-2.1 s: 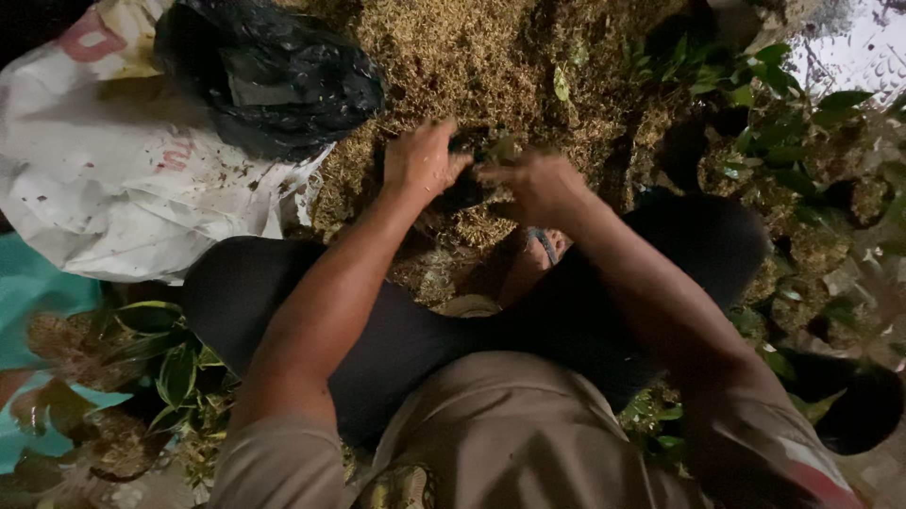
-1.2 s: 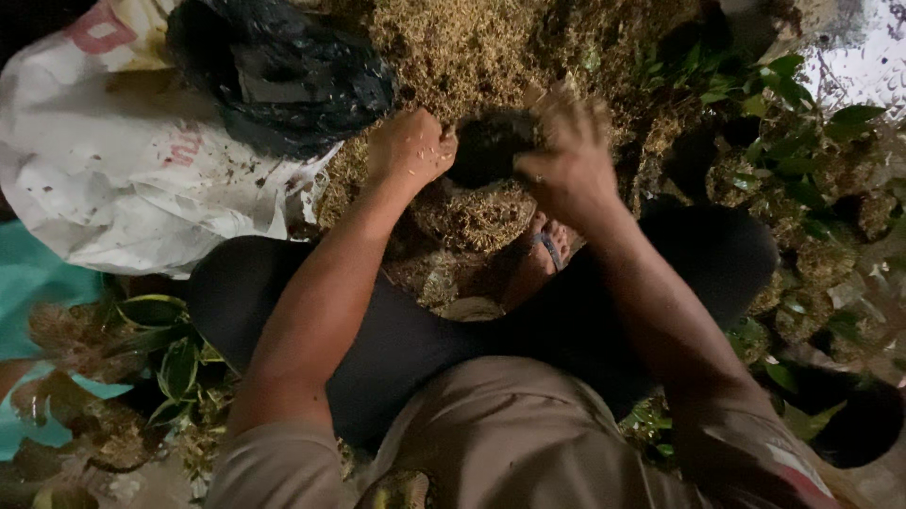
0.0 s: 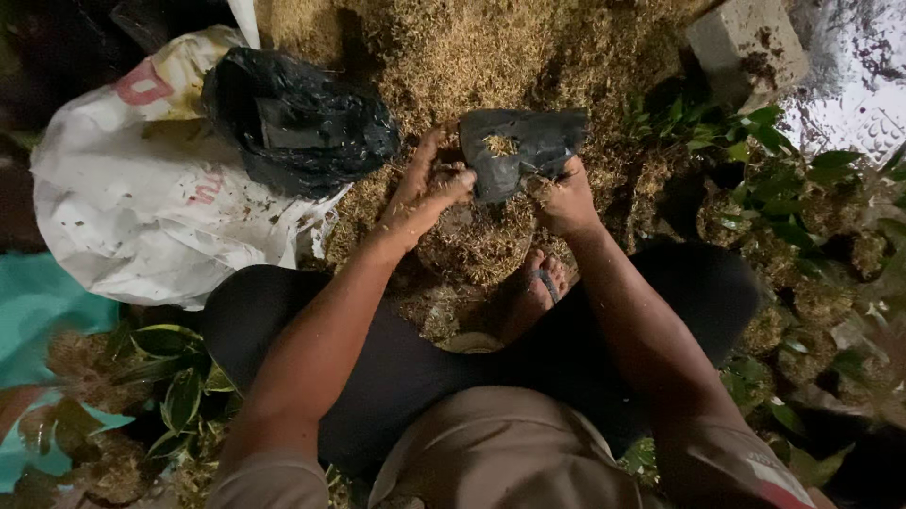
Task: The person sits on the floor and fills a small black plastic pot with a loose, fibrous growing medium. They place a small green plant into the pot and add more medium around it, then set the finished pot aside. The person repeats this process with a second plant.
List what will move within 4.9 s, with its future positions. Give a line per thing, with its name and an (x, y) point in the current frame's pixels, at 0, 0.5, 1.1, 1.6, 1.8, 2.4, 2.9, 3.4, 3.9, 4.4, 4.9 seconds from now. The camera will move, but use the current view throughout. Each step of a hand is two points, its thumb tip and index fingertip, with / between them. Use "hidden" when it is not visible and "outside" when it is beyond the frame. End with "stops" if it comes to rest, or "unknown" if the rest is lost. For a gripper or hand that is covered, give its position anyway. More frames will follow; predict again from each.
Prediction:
small black plastic polybag pot: (515, 148) (483, 112) (452, 27) (255, 40) hidden hidden hidden hidden hidden hidden hidden
small black plastic polybag pot: (292, 127) (292, 127) (292, 127) (292, 127) (292, 127) (306, 139) (288, 89) (347, 111) (374, 113) (361, 91) (337, 73)
left hand: (465, 176)/(459, 130) (435, 114)/(431, 119) (393, 28)/(394, 39) (202, 48)/(192, 32) (154, 41)/(148, 38) (252, 127)/(258, 110) (196, 89)/(206, 76) (278, 112)/(286, 96) (373, 145)/(346, 148) (295, 127)/(288, 116) (265, 111)/(264, 79)
right hand: (522, 171)/(523, 157) (492, 136)/(484, 127) (519, 95)/(528, 50) (412, 167)/(409, 130) (405, 161)/(404, 137) (379, 175)/(382, 170) (386, 158)/(378, 136) (393, 139)/(376, 110) (374, 146)/(365, 137) (431, 114)/(424, 103) (425, 111)/(416, 86)

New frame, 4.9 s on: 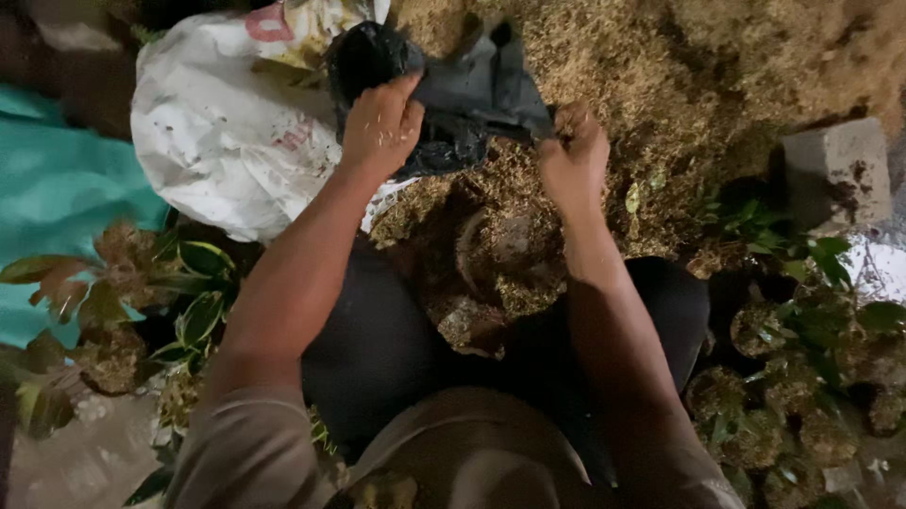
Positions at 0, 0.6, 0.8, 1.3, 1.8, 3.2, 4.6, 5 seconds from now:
small black plastic polybag pot: (478, 88) (293, 58) (276, 66) (279, 62) (312, 78) stops
small black plastic polybag pot: hidden hidden hidden (436, 75) (439, 100) (538, 196) (558, 264) (556, 280)
left hand: (409, 101)/(417, 73) (228, 69)/(223, 21) (219, 72)/(217, 22) (243, 62)/(239, 33) (369, 63)/(373, 52) (505, 191)/(520, 156) (542, 233)/(542, 222) (543, 239)/(546, 232)
right hand: (557, 152)/(560, 129) (435, 114)/(428, 107) (430, 108)/(427, 95) (477, 84)/(480, 61) (503, 108)/(490, 116) (557, 223)/(575, 183) (628, 188)/(639, 172) (544, 196)/(579, 146)

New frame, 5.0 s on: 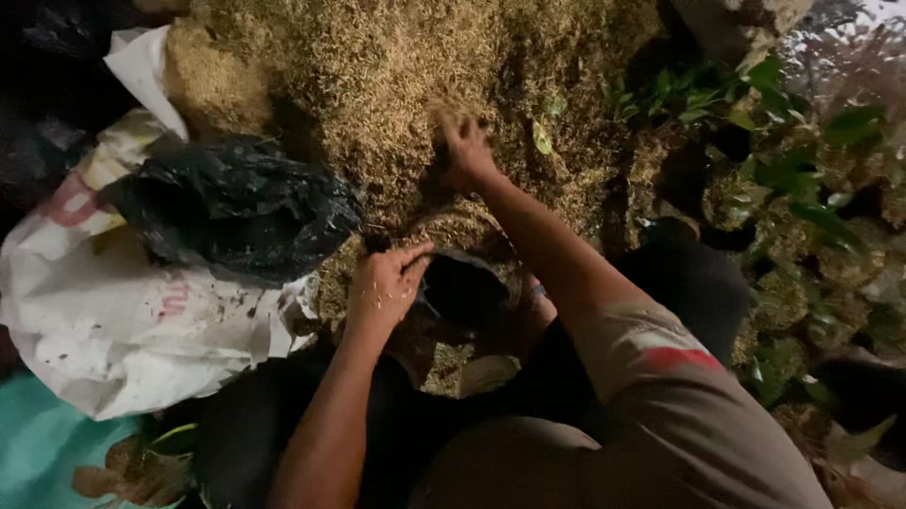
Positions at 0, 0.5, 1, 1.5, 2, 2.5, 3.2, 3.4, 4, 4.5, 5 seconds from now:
small black plastic polybag pot: (462, 290) (463, 294) (459, 265) (451, 273) (429, 306) (427, 312) (446, 290) (443, 294) (433, 311) (442, 303) (432, 305)
left hand: (427, 259)/(430, 245) (428, 267)/(433, 254) (435, 239)/(420, 235) (412, 246)/(397, 231) (397, 272)/(396, 280) (410, 274)/(396, 268) (405, 276)/(397, 272) (407, 285)/(394, 286) (409, 247)/(396, 271) (442, 254)/(443, 244) (414, 268)/(394, 239)
right hand: (439, 175)/(442, 108) (468, 155)/(465, 135) (481, 181)/(483, 161) (464, 296)/(437, 247) (455, 314)/(446, 294) (484, 326)/(465, 314) (473, 245)/(525, 258) (465, 277)/(498, 284) (470, 293)/(456, 296) (478, 197)/(488, 177) (449, 215)/(457, 198)

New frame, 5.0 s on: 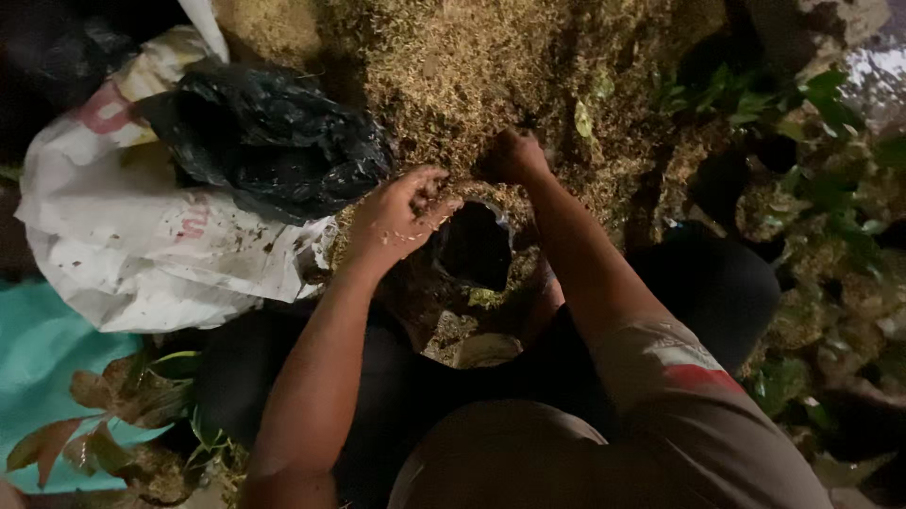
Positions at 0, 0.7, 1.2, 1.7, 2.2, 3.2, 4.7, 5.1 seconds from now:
small green seedling: hidden hidden hidden hidden hidden (752, 100) (426, 172) (333, 228)
left hand: (462, 203)/(441, 173) (449, 231)/(434, 206) (446, 217)/(429, 225) (432, 216)/(410, 225) (461, 208)/(441, 177) (462, 188)/(462, 170) (491, 207)/(480, 168) (408, 253)/(405, 228)
right hand: (484, 172)/(494, 157) (523, 218)/(511, 165) (500, 298)/(509, 291) (504, 264)/(506, 261) (577, 156)/(564, 149) (725, 114)/(731, 123) (488, 238)/(479, 183) (449, 267)/(437, 243)

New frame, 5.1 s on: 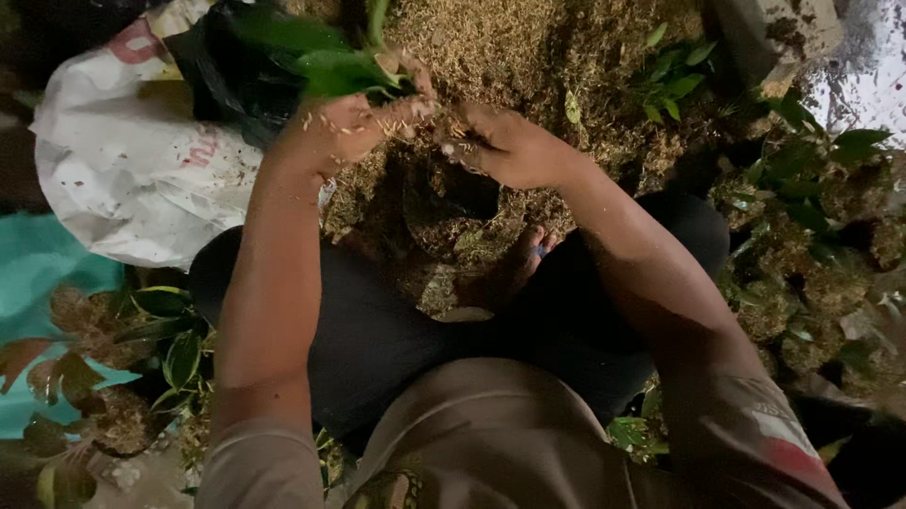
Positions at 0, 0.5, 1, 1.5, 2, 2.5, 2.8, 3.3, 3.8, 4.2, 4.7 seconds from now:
small green seedling: (365, 73) (441, 112) (461, 129) (466, 147) (465, 149) (474, 184) (473, 200) (477, 199) (479, 221) (489, 238) (487, 231)
left hand: (428, 109)/(428, 88) (458, 141)/(458, 132) (470, 149)/(464, 148) (469, 165)/(465, 158) (465, 150)/(468, 157) (465, 193)/(473, 168) (450, 197)/(472, 170) (448, 198)/(475, 168) (465, 210)/(471, 190) (458, 213)/(468, 210) (451, 207)/(464, 203)
right hand: (458, 153)/(448, 138) (468, 184)/(486, 177) (466, 180)/(489, 153) (489, 173)/(476, 143) (520, 85)/(513, 79) (461, 115)/(476, 65) (474, 103)/(459, 65) (458, 128)/(467, 93) (510, 110)/(500, 87) (484, 171)/(478, 108) (490, 165)/(467, 142)

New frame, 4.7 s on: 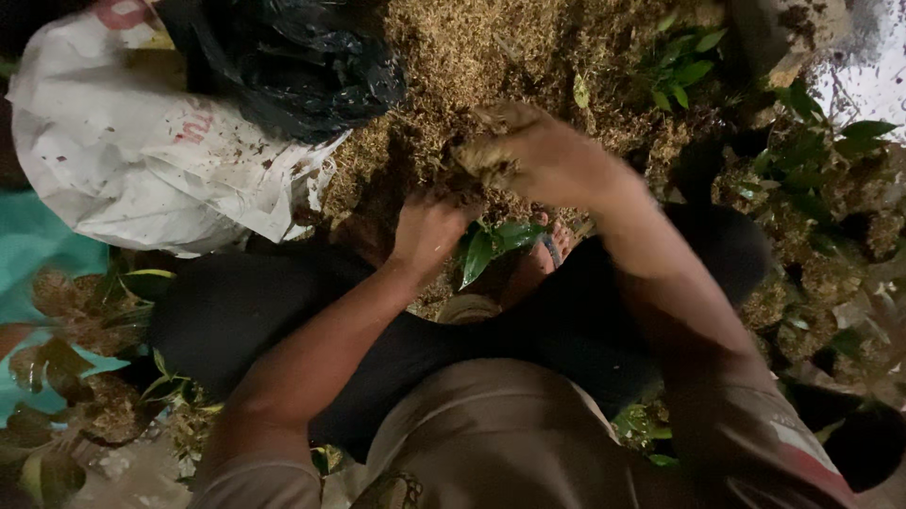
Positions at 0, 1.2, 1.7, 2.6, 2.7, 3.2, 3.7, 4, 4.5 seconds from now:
small black plastic polybag pot: (478, 198) (478, 198) (478, 198) (478, 198) (478, 198) (470, 192) (467, 167) (473, 167) (461, 184)
small green seedling: (490, 243) (483, 207) (499, 250) (488, 245) (485, 243) (457, 182) (467, 136) (474, 139) (470, 158)
left hand: (452, 216)/(465, 212) (474, 219)/(478, 192) (467, 230)/(487, 209) (467, 216)/(472, 196) (477, 205)/(461, 197) (459, 183)/(464, 174) (448, 163)/(452, 145) (452, 166)/(459, 146) (417, 182)/(404, 158)
right hand: (497, 179)/(472, 154) (516, 116)/(518, 94) (433, 123)/(456, 65) (517, 113)/(500, 103) (498, 140)/(483, 104) (506, 177)/(494, 163) (498, 158)/(504, 134) (499, 160)/(509, 156) (501, 159)/(502, 149)

